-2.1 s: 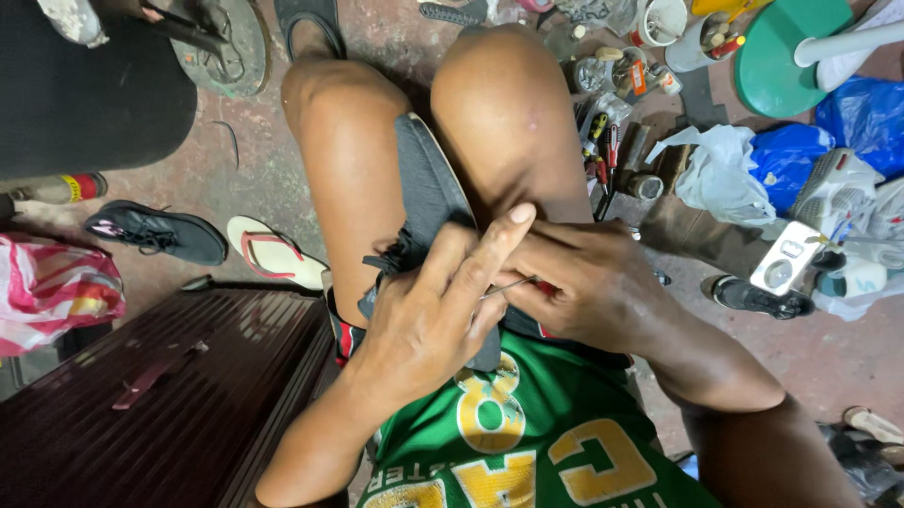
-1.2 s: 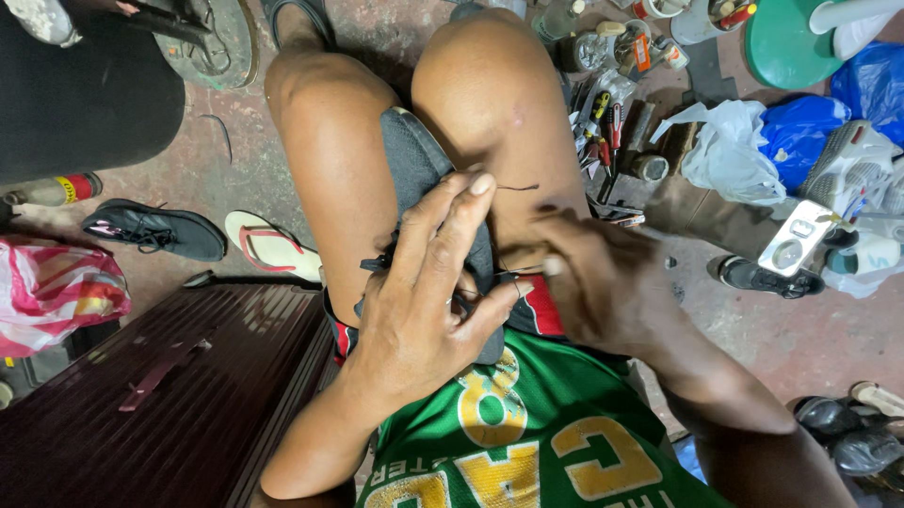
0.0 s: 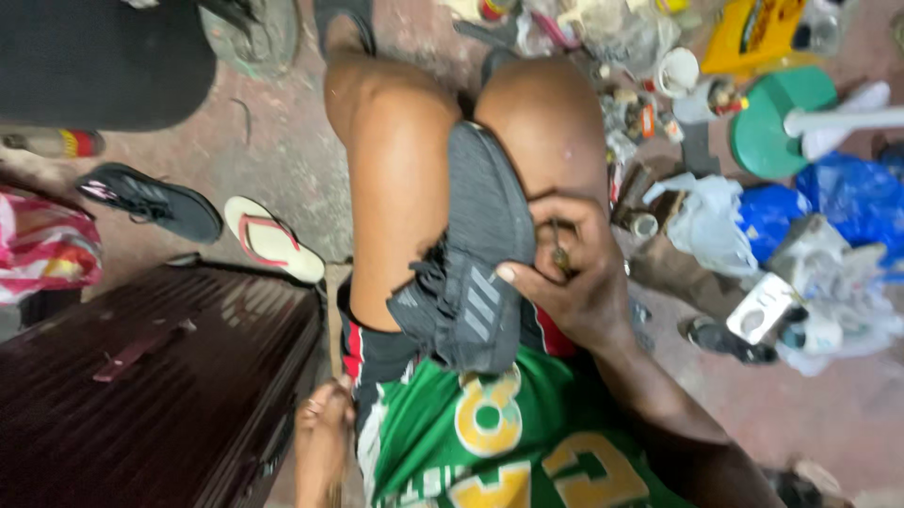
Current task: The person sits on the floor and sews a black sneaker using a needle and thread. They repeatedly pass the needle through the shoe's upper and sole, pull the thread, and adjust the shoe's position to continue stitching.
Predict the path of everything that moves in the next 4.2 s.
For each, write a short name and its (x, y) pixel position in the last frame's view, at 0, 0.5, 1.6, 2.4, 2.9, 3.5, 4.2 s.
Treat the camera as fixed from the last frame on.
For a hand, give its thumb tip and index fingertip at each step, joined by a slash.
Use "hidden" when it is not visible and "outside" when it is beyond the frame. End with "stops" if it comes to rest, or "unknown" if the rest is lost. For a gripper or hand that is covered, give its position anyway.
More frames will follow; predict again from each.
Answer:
black sneaker with gray stripes: (475, 261) (478, 259) (462, 257) (469, 250) (480, 252) (448, 230) (458, 55)
wooden-handled sewing awl: (561, 255) (559, 262) (606, 234) (561, 236) (534, 238) (723, 228) hidden
black sewing thread: (554, 226) (551, 229) (545, 249) (383, 276) (392, 296) (461, 199) (469, 23)
left hand: (337, 378)/(345, 396) (437, 342)/(441, 321) (431, 326)/(423, 295) (449, 324)/(454, 303) (496, 352)/(479, 293) (334, 258)/(413, 210) (306, 91)/(420, 30)
right hand: (504, 267)/(540, 214) (505, 277)/(539, 212) (583, 238)/(587, 244) (497, 249)/(514, 251) (553, 235)/(551, 244) (762, 190)/(729, 200) (650, 161)/(642, 150)

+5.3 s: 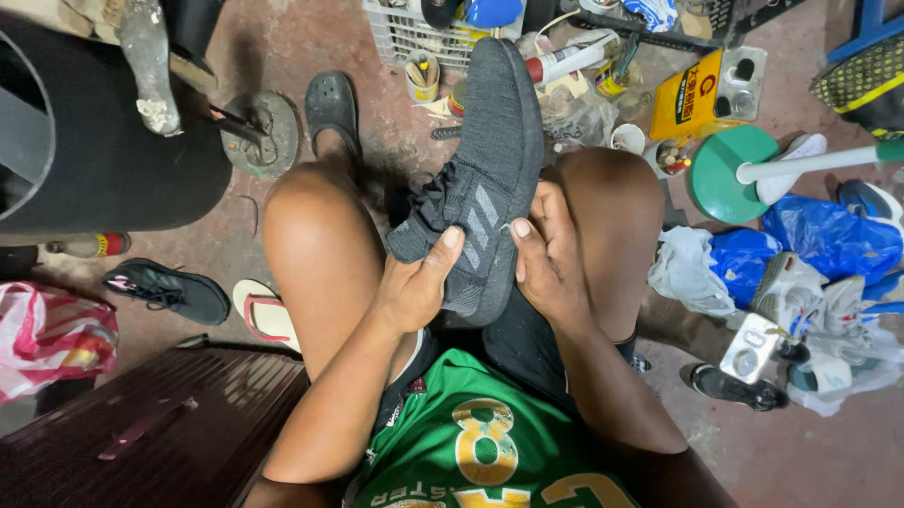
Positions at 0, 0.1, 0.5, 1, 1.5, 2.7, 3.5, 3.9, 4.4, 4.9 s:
black sneaker with gray stripes: (483, 186) (479, 183) (477, 186) (478, 185) (483, 181) (488, 190) (459, 211) (462, 224) stops
wooden-handled sewing awl: hidden hidden hidden (515, 268) (517, 256) (525, 256) (544, 240) (546, 256) (549, 289) (567, 284)
black sewing thread: hidden hidden hidden hidden hidden hidden (485, 175) (488, 226) (483, 230) (505, 226)
left hand: (453, 230)/(477, 207) (447, 227)/(476, 207) (474, 254)/(477, 218) (451, 233)/(475, 217) (466, 240)/(475, 213) (469, 243)/(480, 214) (362, 216)/(421, 196) (355, 247)/(439, 209) (367, 266)/(428, 219) (397, 289)/(440, 223)
right hand: (516, 217)/(510, 187) (517, 217)/(511, 187) (505, 223)/(508, 185) (513, 222)/(508, 190) (520, 225)/(512, 164) (541, 218)/(531, 181) (564, 198)/(533, 188) (588, 245)/(592, 211) (508, 256)/(499, 233) (532, 251)/(520, 224)

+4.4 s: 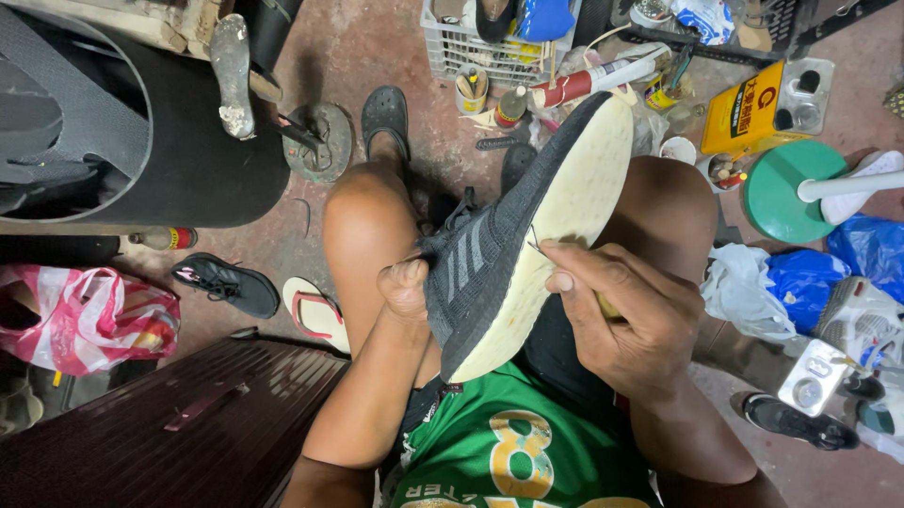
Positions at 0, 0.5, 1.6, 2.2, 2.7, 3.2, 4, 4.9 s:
black sneaker with gray stripes: (520, 237) (515, 239) (472, 337) (475, 326) (488, 308) (486, 302) (486, 306) (517, 308)
wooden-handled sewing awl: (605, 301) (623, 297) (527, 328) (542, 321) (538, 293) (523, 289) (531, 298) hidden
black sewing thread: (535, 240) (557, 238) (505, 342) (540, 330) (537, 303) hidden hidden hidden
left hand: (417, 270)/(477, 228) (447, 294)/(491, 232) (419, 400)/(453, 310) (459, 409)/(467, 348) (517, 410)/(499, 349) (512, 393)/(495, 337) (512, 387)/(509, 368) (368, 399)/(381, 401)
right hand: (563, 265)/(555, 242) (587, 262)/(576, 235) (533, 336)/(512, 317) (554, 326)/(533, 306) (559, 295)/(532, 280) (560, 289)/(531, 284) (562, 299)/(539, 293) (587, 309)/(586, 306)

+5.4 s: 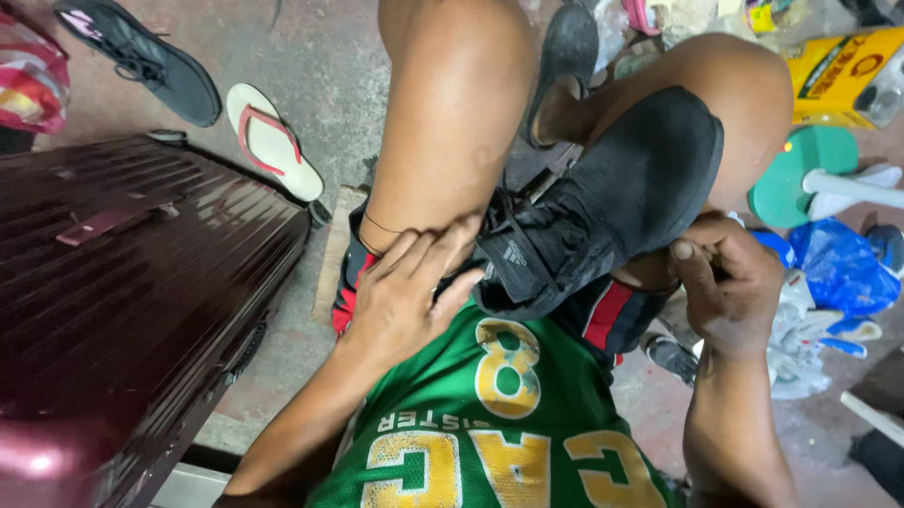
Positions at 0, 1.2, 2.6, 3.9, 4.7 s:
black sneaker with gray stripes: (600, 205) (578, 240) (521, 225) (621, 211) (640, 212)
wooden-handled sewing awl: hidden hidden (641, 234) (681, 270) (671, 270)
black sewing thread: (384, 226) (459, 252) (414, 258) (632, 235) (639, 251)
left hand: (471, 278)/(462, 233) (590, 279)/(611, 251) (479, 259)/(492, 227) (587, 285)/(590, 243) (593, 226)/(601, 187)
right hand: (681, 240)/(681, 255) (654, 280)/(645, 276) (668, 249)/(664, 237) (655, 281)/(718, 282) (626, 265)/(639, 262)

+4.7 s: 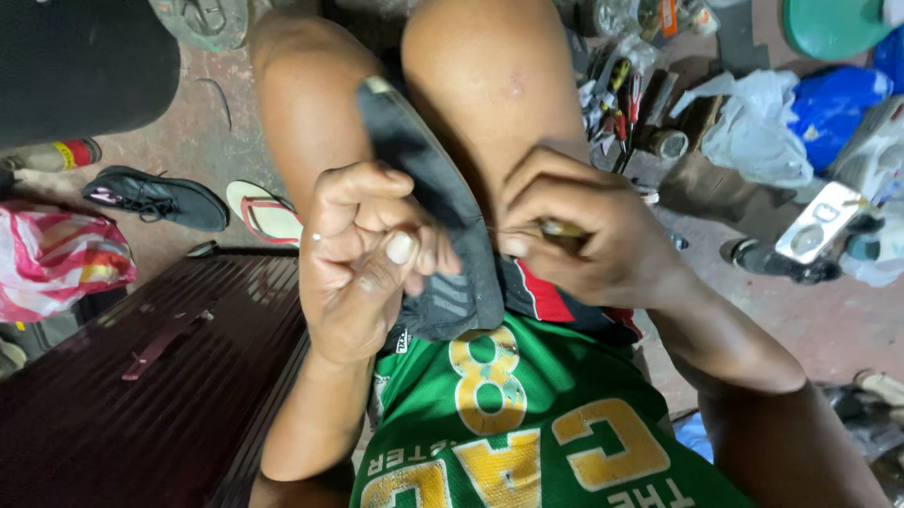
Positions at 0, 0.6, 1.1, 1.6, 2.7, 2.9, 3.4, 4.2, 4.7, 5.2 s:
black sneaker with gray stripes: (441, 205) (403, 185) (408, 176) (398, 177) (428, 202) (422, 201) (412, 209) (426, 212) stops
wooden-handled sewing awl: (554, 229) (545, 251) (587, 158) (513, 252) (519, 189) (517, 194) (501, 203) (519, 191) (528, 220) (528, 204)
black sewing thread: (492, 230) (491, 268) (505, 188) (499, 156) hidden hidden hidden (507, 157) (500, 187) (494, 200)
left hand: (406, 237)/(400, 194) (504, 265)/(514, 168) (518, 275)/(438, 147) (487, 274)/(444, 181) (352, 326)/(322, 310) (357, 300)/(344, 290) (322, 308)/(336, 298) (353, 357)/(354, 338) (408, 282)/(418, 272) (415, 280)/(410, 255)
right hand: (503, 242)/(513, 235) (494, 262)/(503, 242) (551, 135)/(569, 131) (539, 240)/(526, 214) (459, 218)/(493, 149) (455, 218)/(492, 148) (448, 231)/(475, 145) (454, 218)/(482, 154) (485, 262)/(502, 135) (473, 228)/(490, 184)

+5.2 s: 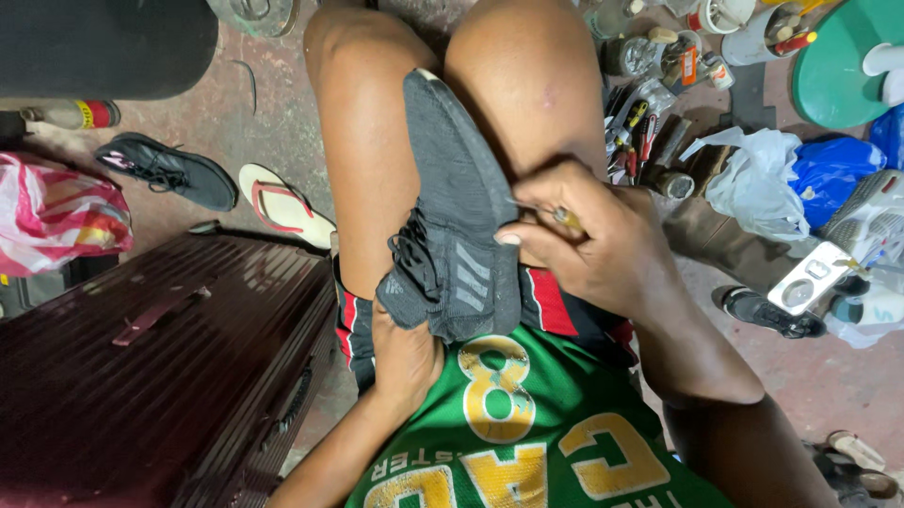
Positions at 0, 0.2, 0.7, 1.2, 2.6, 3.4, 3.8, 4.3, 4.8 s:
black sneaker with gray stripes: (459, 219) (456, 219) (457, 221) (463, 219) (434, 241) (415, 266) (444, 250) (452, 230) (447, 225)
wooden-handled sewing awl: (564, 217) (582, 217) (588, 214) (507, 233) (633, 208) (557, 290) (587, 245) (516, 204) (509, 204)
black sewing thread: (531, 210) (527, 214) (529, 215) hidden (492, 192) (460, 263) (512, 225) (519, 218) (515, 217)
left hand: (434, 280)/(432, 255) (429, 283)/(425, 259) (434, 302)/(422, 268) (450, 290)/(458, 267) (424, 350)/(436, 267) (386, 380)/(419, 270) (440, 348)/(441, 304) (481, 340)/(471, 252) (479, 328)/(456, 237)
right hand: (507, 234)/(529, 194) (537, 220)/(545, 213) (540, 214)/(537, 215) (516, 215)/(522, 223) (655, 166)/(607, 166) (496, 274)/(463, 245) (549, 230)/(518, 213) (565, 206)/(521, 189) (545, 205)/(517, 193)

